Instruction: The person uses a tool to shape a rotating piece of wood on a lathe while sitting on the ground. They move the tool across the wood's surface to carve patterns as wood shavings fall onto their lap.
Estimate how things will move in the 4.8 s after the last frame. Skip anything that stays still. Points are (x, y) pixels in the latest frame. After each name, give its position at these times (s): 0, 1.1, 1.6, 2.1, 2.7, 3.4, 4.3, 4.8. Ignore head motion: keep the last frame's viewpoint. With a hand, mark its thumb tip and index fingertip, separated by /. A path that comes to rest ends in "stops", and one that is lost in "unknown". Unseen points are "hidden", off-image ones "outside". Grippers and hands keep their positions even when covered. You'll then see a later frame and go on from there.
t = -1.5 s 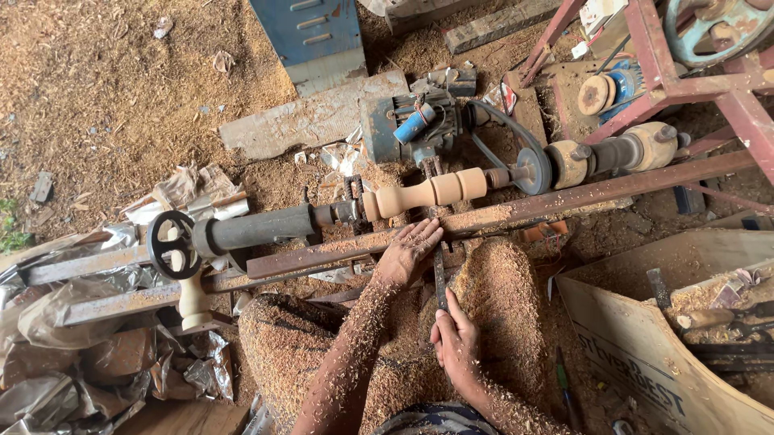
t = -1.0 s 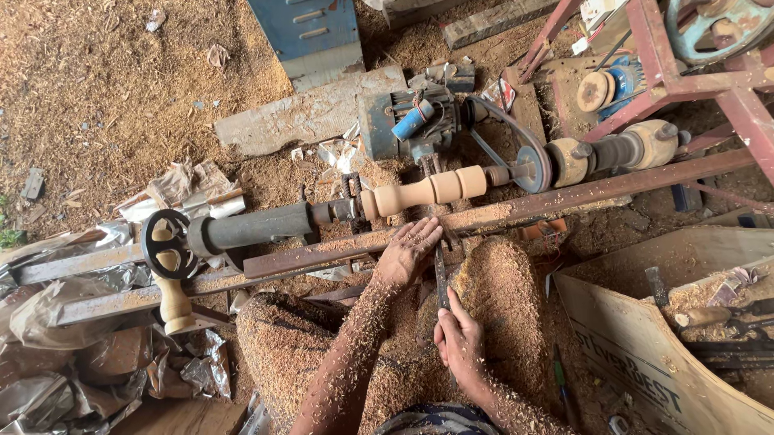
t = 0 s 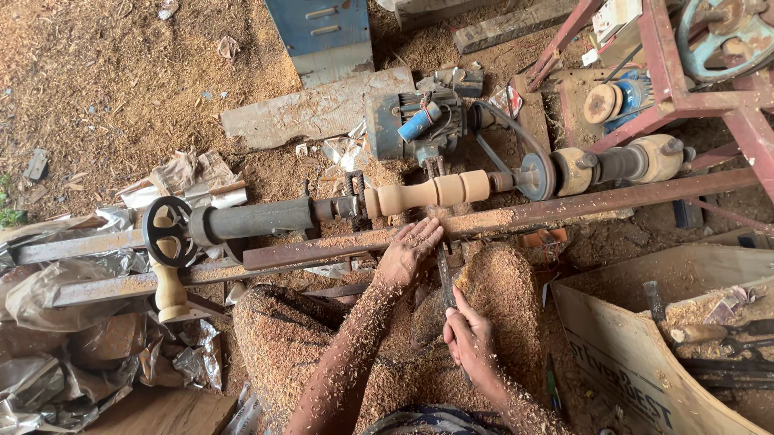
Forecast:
left hand: (430, 256)/(441, 226) (428, 258)/(441, 225) (424, 253)/(440, 223) (425, 258)/(433, 223) (423, 259)/(435, 229) (421, 258)/(436, 225) (416, 258)/(428, 226) (413, 252)/(424, 223)

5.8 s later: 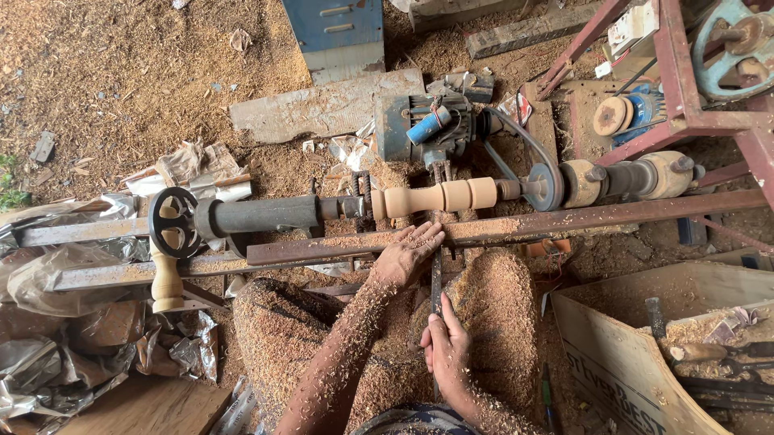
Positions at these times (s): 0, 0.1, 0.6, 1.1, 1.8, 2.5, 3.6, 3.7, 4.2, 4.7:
left hand: (423, 260)/(443, 230) (420, 260)/(442, 230) (424, 257)/(437, 228) (421, 257)/(434, 227) (418, 252)/(428, 226) stops
right hand: (433, 319)/(443, 293) (434, 320)/(445, 292) (441, 317)/(449, 290) (445, 317)/(451, 289) (453, 313)/(455, 284) (464, 308)/(459, 281) (459, 308)/(456, 280) (459, 309)/(456, 281) (455, 313)/(454, 285) (449, 316)/(451, 288)

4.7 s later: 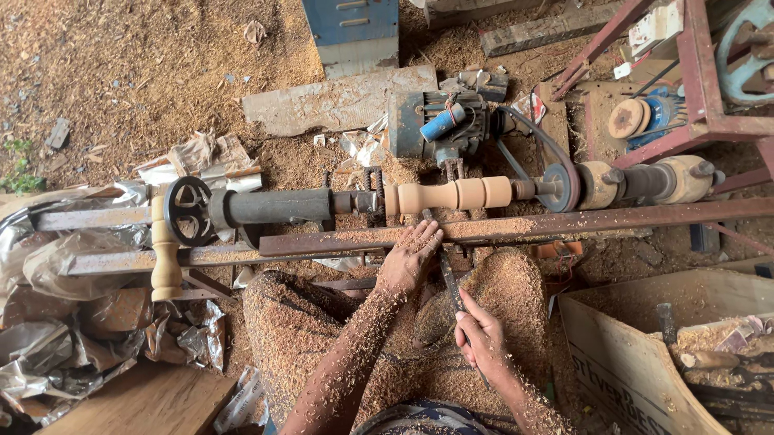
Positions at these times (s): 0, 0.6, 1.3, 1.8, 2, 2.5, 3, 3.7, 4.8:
long flat metal chisel: (453, 291) (441, 297) (436, 292) (437, 289) (440, 290) (436, 291) (442, 290) (435, 294) (547, 354)
left hand: (422, 259)/(440, 229) (418, 257)/(439, 233) (424, 261)/(443, 233) (422, 255)/(439, 228) (417, 257)/(436, 229) (412, 260)/(423, 229) (403, 264)/(418, 233) (411, 277)/(414, 245) (431, 321)/(423, 311)
right hand: (461, 318)/(462, 289) (442, 323)/(450, 294) (434, 320)/(445, 293) (439, 318)/(449, 291) (443, 318)/(450, 290) (443, 319)/(446, 290) (453, 317)/(450, 289) (441, 323)/(445, 295) (537, 391)/(546, 371)

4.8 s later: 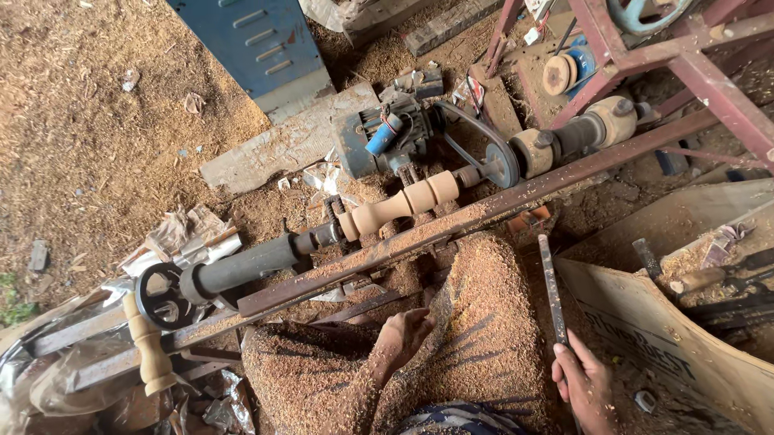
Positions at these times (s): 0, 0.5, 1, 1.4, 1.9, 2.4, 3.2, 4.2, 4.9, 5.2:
long flat metal chisel: (556, 312) (584, 322) (718, 324) hidden hidden hidden hidden hidden hidden hidden
wooden-handled chisel: (728, 272) (728, 272) hidden hidden hidden (459, 294) (425, 278) (424, 272) (411, 276) (407, 276)
left hand: (434, 317)/(428, 310) (436, 320)/(432, 316) (441, 305)/(436, 299) (432, 316)/(427, 307) (425, 336)/(420, 334) (441, 280)/(432, 240) (418, 252)/(429, 226) (410, 250)/(429, 225) (401, 259)/(418, 242) (398, 261)/(419, 244)
right hand: (558, 350)/(561, 328) (577, 352)/(583, 335) (667, 328)/(701, 326) (741, 276)/(761, 274) (686, 279)/(687, 266) (468, 321)/(466, 291) (417, 299)/(431, 269) (414, 294)/(431, 267) (397, 295)/(400, 287) (392, 296)/(413, 281)

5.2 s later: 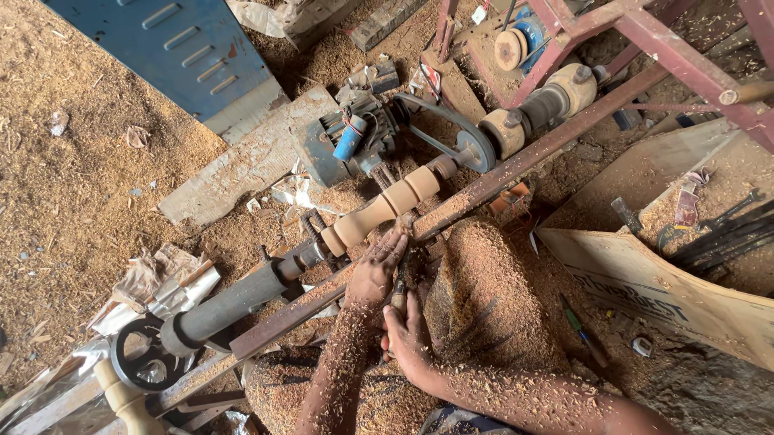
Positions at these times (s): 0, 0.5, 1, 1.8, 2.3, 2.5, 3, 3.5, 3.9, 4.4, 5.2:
wooden-handled chisel: (399, 290) (410, 289) (418, 285) (430, 282) (434, 282) (432, 281) (438, 270) (440, 278) (443, 278) (440, 271) (448, 273)
left hand: (388, 273)/(405, 252) (395, 262)/(414, 233) (399, 264)/(410, 237) (399, 270)/(407, 232) (407, 269)/(402, 234) (405, 269)/(402, 234) (407, 253)/(412, 223) (410, 261)/(410, 231) (405, 272)/(412, 232) (405, 267)/(409, 227) (422, 259)/(412, 227)
right hand: (388, 312)/(407, 292) (400, 311)/(402, 296) (415, 310)/(427, 279) (432, 305)/(433, 271) (440, 304)/(438, 272) (439, 304)/(436, 270) (445, 293)/(434, 268) (446, 298)/(442, 264) (447, 297)/(440, 264) (450, 293)/(444, 262) (457, 293)/(453, 259)

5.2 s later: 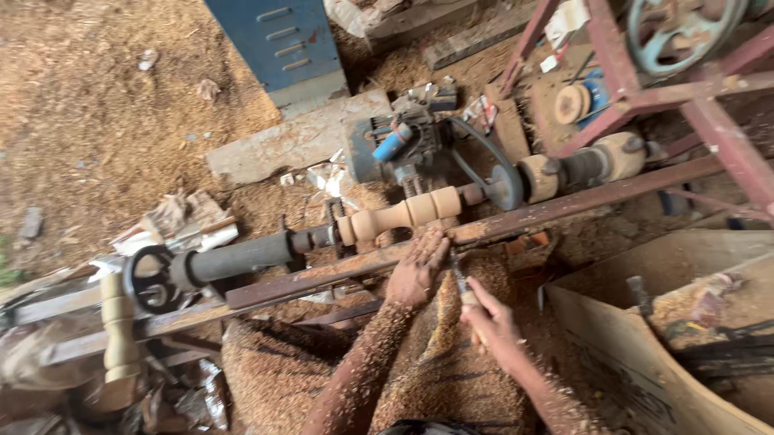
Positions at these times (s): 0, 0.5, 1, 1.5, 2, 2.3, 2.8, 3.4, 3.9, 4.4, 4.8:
wooden-handled chisel: (464, 290) (466, 284) (483, 277) (496, 265) (498, 261) (494, 267) (439, 290) (419, 269) (427, 272) (437, 274) (453, 280)
left hand: (444, 268)/(446, 234) (425, 266)/(444, 233) (434, 269)/(447, 233) (439, 270)/(453, 232) (446, 267)/(450, 233) (447, 265)/(452, 232) (423, 262)/(444, 236) (416, 254)/(427, 240) (416, 254)/(418, 247) (422, 258)/(423, 251) (420, 263)/(435, 242)
right hand: (467, 312)/(473, 279) (470, 307)/(475, 276) (493, 299)/(487, 268) (512, 283)/(500, 255) (513, 276)/(501, 249) (507, 284)/(498, 257) (431, 311)/(451, 280) (401, 287)/(435, 267) (413, 293)/(444, 270) (428, 299)/(451, 268) (450, 304)/(460, 270)

